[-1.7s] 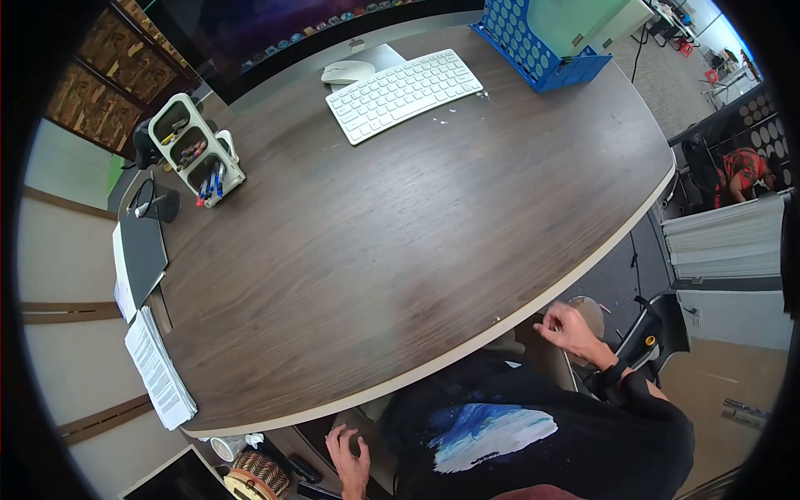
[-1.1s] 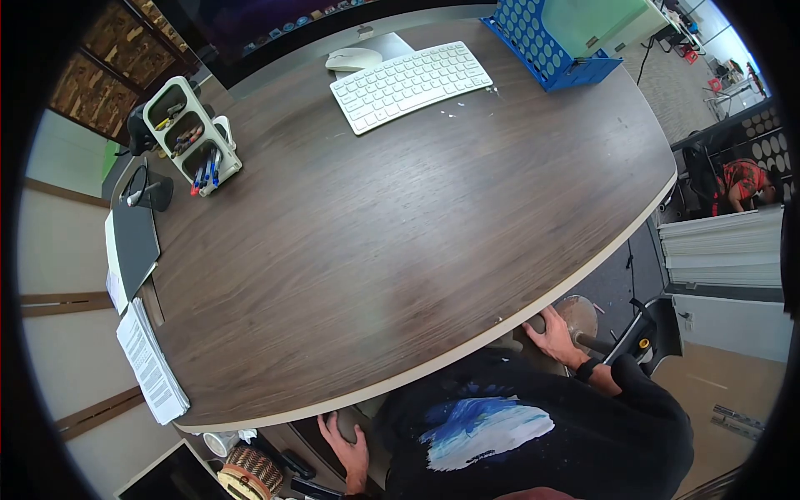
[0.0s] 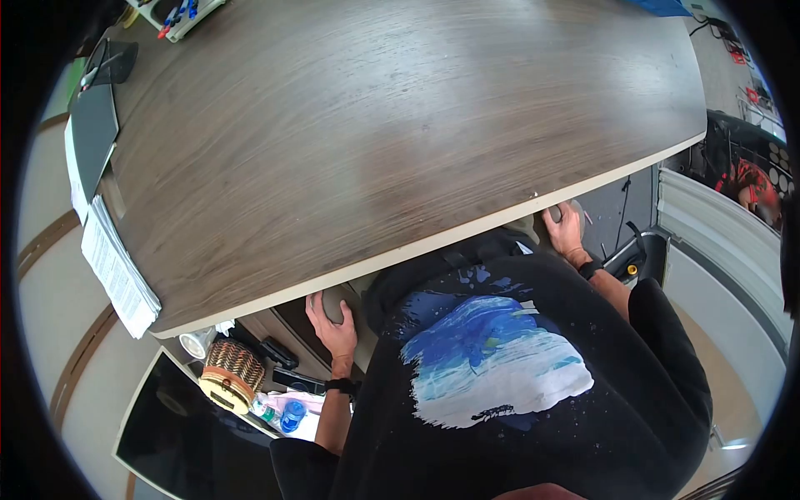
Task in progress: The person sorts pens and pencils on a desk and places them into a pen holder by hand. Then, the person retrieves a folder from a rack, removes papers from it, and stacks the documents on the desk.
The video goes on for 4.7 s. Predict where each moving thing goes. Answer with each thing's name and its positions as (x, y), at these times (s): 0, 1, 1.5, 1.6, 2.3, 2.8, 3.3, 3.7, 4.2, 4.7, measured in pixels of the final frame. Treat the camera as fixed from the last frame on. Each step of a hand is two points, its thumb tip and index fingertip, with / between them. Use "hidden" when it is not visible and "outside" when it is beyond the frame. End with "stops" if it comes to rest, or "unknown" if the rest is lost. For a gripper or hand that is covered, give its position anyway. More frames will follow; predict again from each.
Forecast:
left hand: (342, 304)/(319, 289) (343, 308)/(320, 295) (341, 313)/(319, 300) (339, 313)/(316, 301) (337, 328)/(315, 320) (342, 340)/(328, 336) (346, 342)/(332, 339) (341, 349)/(326, 350) (334, 334)/(315, 338) (330, 321)/(311, 328)
right hand: (543, 209)/(548, 200) (546, 206)/(551, 203) (546, 203)/(547, 194) (546, 203)/(546, 194) (521, 188)/(521, 172) (457, 215)/(445, 210) (324, 46)/(304, 55) (319, 63)/(320, 77) (318, 71)/(359, 78) (307, 76)/(344, 86)

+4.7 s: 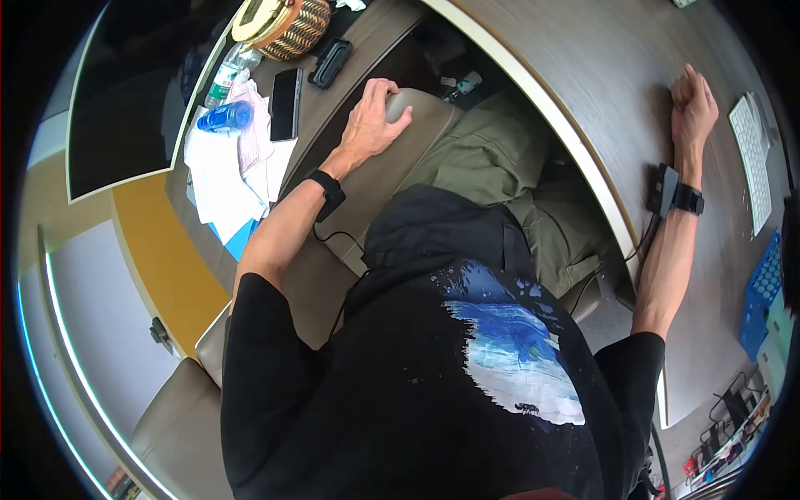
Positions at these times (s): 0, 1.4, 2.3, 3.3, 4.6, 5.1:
left hand: (409, 111)/(395, 90) (404, 114)/(389, 93) (423, 109)/(414, 85) unknown
right hand: (687, 66)/(688, 90) (687, 63)/(690, 90) (694, 65)/(698, 97) (695, 68)/(696, 100) (704, 75)/(701, 103) (721, 77)/(703, 72)

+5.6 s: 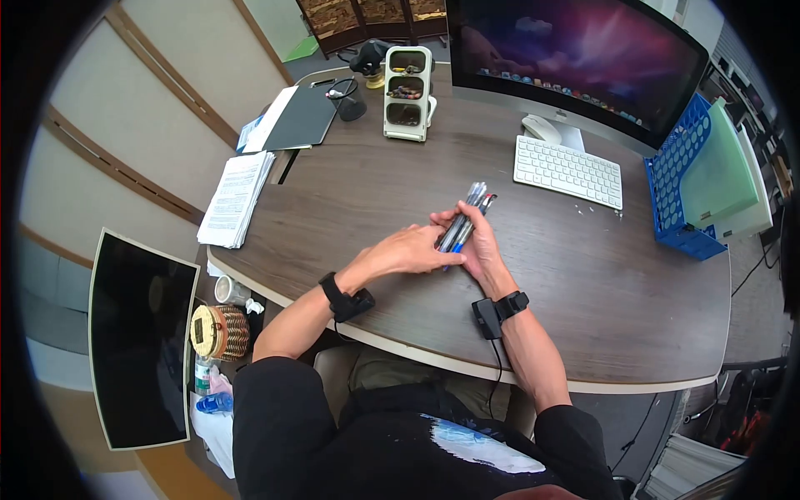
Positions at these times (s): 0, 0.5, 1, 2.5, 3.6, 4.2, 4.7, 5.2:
left hand: (461, 256)/(440, 252) (421, 110)/(397, 91) (424, 95)/(411, 93) (404, 106)/(398, 87) (391, 115)/(385, 102) (399, 115)/(389, 108) (401, 112)/(388, 108) (409, 108)/(400, 108)
right hand: (459, 202)/(450, 211) (472, 198)/(469, 210) (469, 198)/(466, 207) stops

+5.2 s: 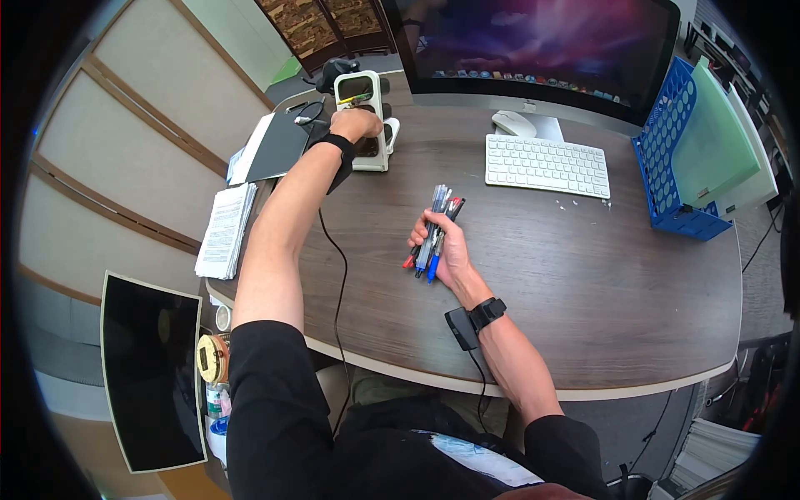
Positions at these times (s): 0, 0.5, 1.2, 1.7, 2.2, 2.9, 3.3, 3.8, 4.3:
bunch of tan pens: hidden (363, 118) hidden hidden hidden (361, 119) (351, 122) (378, 182) (434, 216)
left hand: (370, 125)/(364, 125) (358, 127)/(347, 129) (379, 123)/(363, 120) (380, 127)/(367, 121) (366, 133)/(359, 130) (345, 134)/(337, 128) (339, 141)/(329, 135) (367, 208)/(371, 193) (418, 247)/(406, 220)
right hand: (429, 210)/(424, 217) (428, 210)/(423, 217) (428, 210)/(425, 219) (428, 210)/(423, 218) (428, 210)/(423, 217) (426, 209)/(424, 218) (427, 209)/(424, 217) (426, 202)/(404, 203) (428, 206)/(422, 201)

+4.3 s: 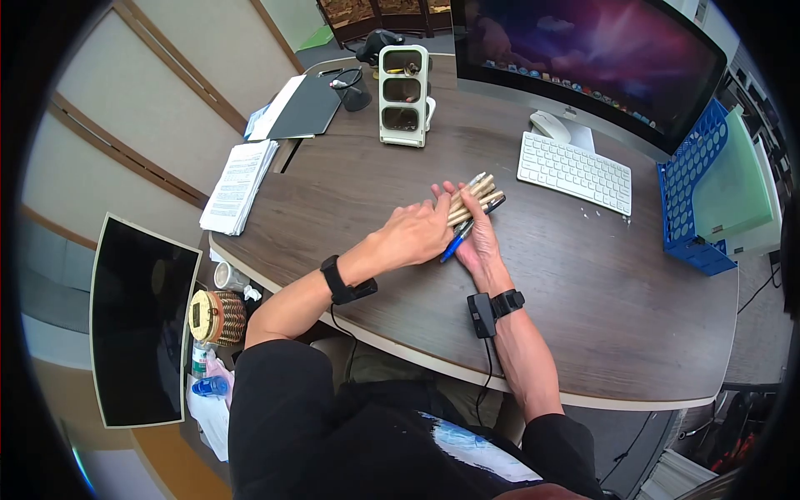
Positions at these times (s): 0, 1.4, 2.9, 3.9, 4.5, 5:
bunch of colored pencils: (400, 70) (400, 70) (401, 64) (450, 186) (454, 180) (435, 198)
left hand: (448, 228)/(437, 200) (430, 198)/(434, 182) (394, 71)/(389, 72) (451, 202)/(436, 194) (458, 205)/(446, 204) (443, 195)/(430, 210)

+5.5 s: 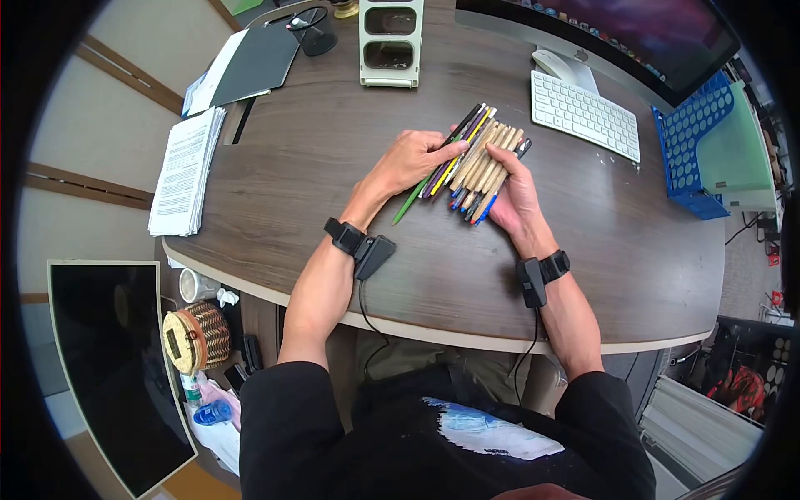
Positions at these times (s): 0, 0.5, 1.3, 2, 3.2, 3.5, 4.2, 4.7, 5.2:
bunch of plastic pens: (488, 201) (499, 193) (506, 188) stops
right hand: (490, 144)/(469, 134) (487, 149)/(479, 140) (490, 152)/(484, 143) stops

